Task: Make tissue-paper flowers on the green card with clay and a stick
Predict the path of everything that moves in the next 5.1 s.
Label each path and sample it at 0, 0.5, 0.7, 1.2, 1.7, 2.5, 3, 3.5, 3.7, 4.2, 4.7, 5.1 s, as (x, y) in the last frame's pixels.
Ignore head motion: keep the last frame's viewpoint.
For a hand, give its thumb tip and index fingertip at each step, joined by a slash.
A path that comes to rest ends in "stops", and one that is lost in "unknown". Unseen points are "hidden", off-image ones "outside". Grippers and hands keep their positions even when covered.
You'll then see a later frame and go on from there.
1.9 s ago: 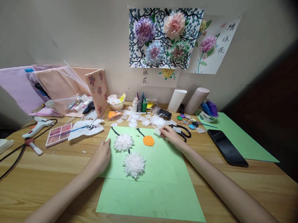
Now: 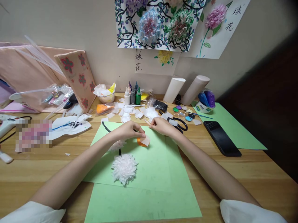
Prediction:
flat wooden stick: (149, 123) (148, 122) (155, 112) (164, 129) (159, 130) (160, 131) (157, 133) (158, 132) (158, 132) (158, 132) (157, 132) (161, 128)
small white tissue square: (145, 141) (145, 137) (144, 137) (144, 137) (144, 138) (146, 136) (144, 135) stops
left hand: (145, 137)/(144, 138) (142, 133)/(144, 135) (142, 133)/(144, 135) (142, 133)/(143, 134) (144, 133)/(144, 135) (144, 132)/(144, 134) (144, 129)/(143, 136) (145, 129)/(142, 135) (145, 129)/(142, 135) (145, 130)/(143, 135) (144, 130)/(143, 135) (133, 123)/(132, 122)
right hand: (150, 127)/(152, 127) (151, 122)/(151, 122) (154, 115)/(153, 111) (158, 129)/(153, 138) (150, 132)/(149, 134) (151, 131)/(149, 134) (148, 134)/(147, 136) (150, 133)/(148, 136) (149, 133)/(148, 136) (148, 133)/(147, 136) (148, 133)/(147, 137) (150, 130)/(149, 133)

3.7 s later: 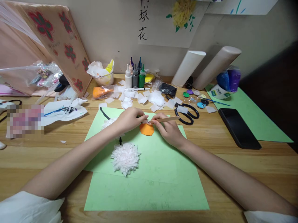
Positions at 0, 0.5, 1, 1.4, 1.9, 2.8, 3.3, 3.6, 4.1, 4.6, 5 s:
flat wooden stick: (164, 120) (164, 119) (163, 119) (169, 116) (172, 114) (164, 120) (170, 124) (163, 125) (162, 124) (161, 124) (161, 121)
small white tissue square: hidden hidden hidden hidden (126, 103) (143, 128) (144, 126) (144, 126) stops
left hand: (148, 116)/(145, 122) (148, 117)/(146, 123) (148, 117)/(146, 123) (134, 109)/(134, 108) (122, 107)/(122, 108) (140, 123)/(140, 123) (142, 120)/(142, 121) stops
right hand: (154, 121)/(152, 124) (152, 120)/(151, 124) (152, 121)/(151, 125) (155, 117)/(153, 121) (158, 116)/(155, 119) (151, 122)/(149, 123) (154, 124)/(151, 126) (151, 126)/(148, 127) (151, 125)/(149, 126) stops

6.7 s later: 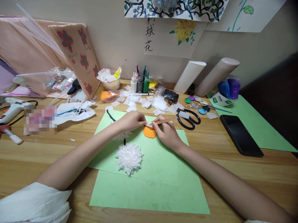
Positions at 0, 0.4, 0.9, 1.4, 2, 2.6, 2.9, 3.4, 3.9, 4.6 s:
flat wooden stick: (162, 122) (170, 127) (166, 128) (164, 127) (166, 129) (164, 128) (166, 128) (171, 125) (174, 123) (171, 126)
left hand: (146, 123)/(145, 124) (147, 123)/(145, 124) (147, 123)/(145, 125) (147, 123)/(145, 125) (146, 123)/(145, 124) (146, 123)/(145, 125) (146, 121)/(144, 125) (132, 111)/(130, 108) (129, 103)/(130, 105) (124, 106)/(126, 103)

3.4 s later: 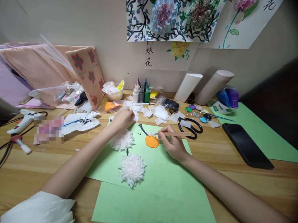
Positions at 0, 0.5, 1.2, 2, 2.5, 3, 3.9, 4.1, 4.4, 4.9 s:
flat wooden stick: (173, 134) (176, 133) (173, 135) (173, 136) (174, 138) (167, 141) (165, 135) stops
small white tissue square: (135, 116) (133, 114) (131, 114) (129, 114) (152, 141) (151, 138) (150, 135) stops
left hand: (135, 120)/(133, 118) (132, 113)/(132, 115) (127, 116)/(129, 113) (124, 116)/(126, 112) (148, 139)/(148, 138) (147, 135)/(148, 137) (145, 136)/(144, 136) stops
right hand: (160, 132)/(160, 137) (161, 131)/(157, 134) (160, 132)/(155, 134) (159, 132)/(155, 134) (160, 135)/(156, 139) (157, 139)/(154, 143) (156, 134)/(154, 140) stops

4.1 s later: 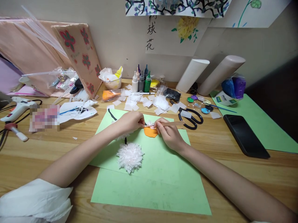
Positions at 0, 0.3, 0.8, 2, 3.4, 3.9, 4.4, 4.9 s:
flat wooden stick: (167, 124) (167, 124) (165, 124) (168, 123) (171, 121) (176, 123) (168, 134) (173, 135)
small white tissue square: hidden hidden hidden hidden (132, 106) (137, 107) (149, 126) (141, 115)
left hand: (143, 126)/(143, 126) (142, 126)/(143, 126) (142, 126)/(143, 126) (146, 126)/(145, 126) (130, 109)/(129, 108) (138, 108)/(135, 110) (153, 128)/(150, 126) (141, 112)/(138, 114)
right hand: (157, 123)/(155, 130) (156, 123)/(154, 130) (155, 122)/(153, 130) (156, 123)/(155, 132) (161, 120)/(157, 128) (163, 118)/(158, 120) (154, 127)/(157, 126) (160, 126)/(153, 125)

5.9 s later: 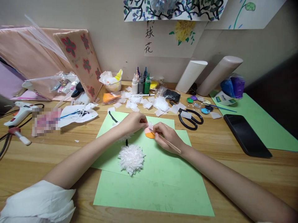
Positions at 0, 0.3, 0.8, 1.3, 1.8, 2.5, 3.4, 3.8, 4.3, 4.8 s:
flat wooden stick: (167, 142) (166, 140) (166, 141) (165, 140) (166, 139) (167, 139) (166, 137) (170, 136) (173, 134) (178, 132)
left hand: (147, 125)/(146, 126) (147, 125)/(146, 126) (147, 125)/(147, 126) (147, 125)/(147, 127) (147, 124)/(147, 127) (147, 124)/(147, 127) (147, 125)/(147, 127) (147, 124)/(147, 127) (146, 121)/(144, 126) (131, 110)/(130, 109)
right hand: (157, 134)/(155, 134) (156, 132)/(155, 133) (156, 133)/(155, 133) (156, 132)/(155, 133) (156, 131)/(155, 133) (157, 131)/(156, 132) (156, 130)/(156, 131) (156, 128)/(157, 130) (159, 128)/(159, 129) (163, 126)/(163, 129)

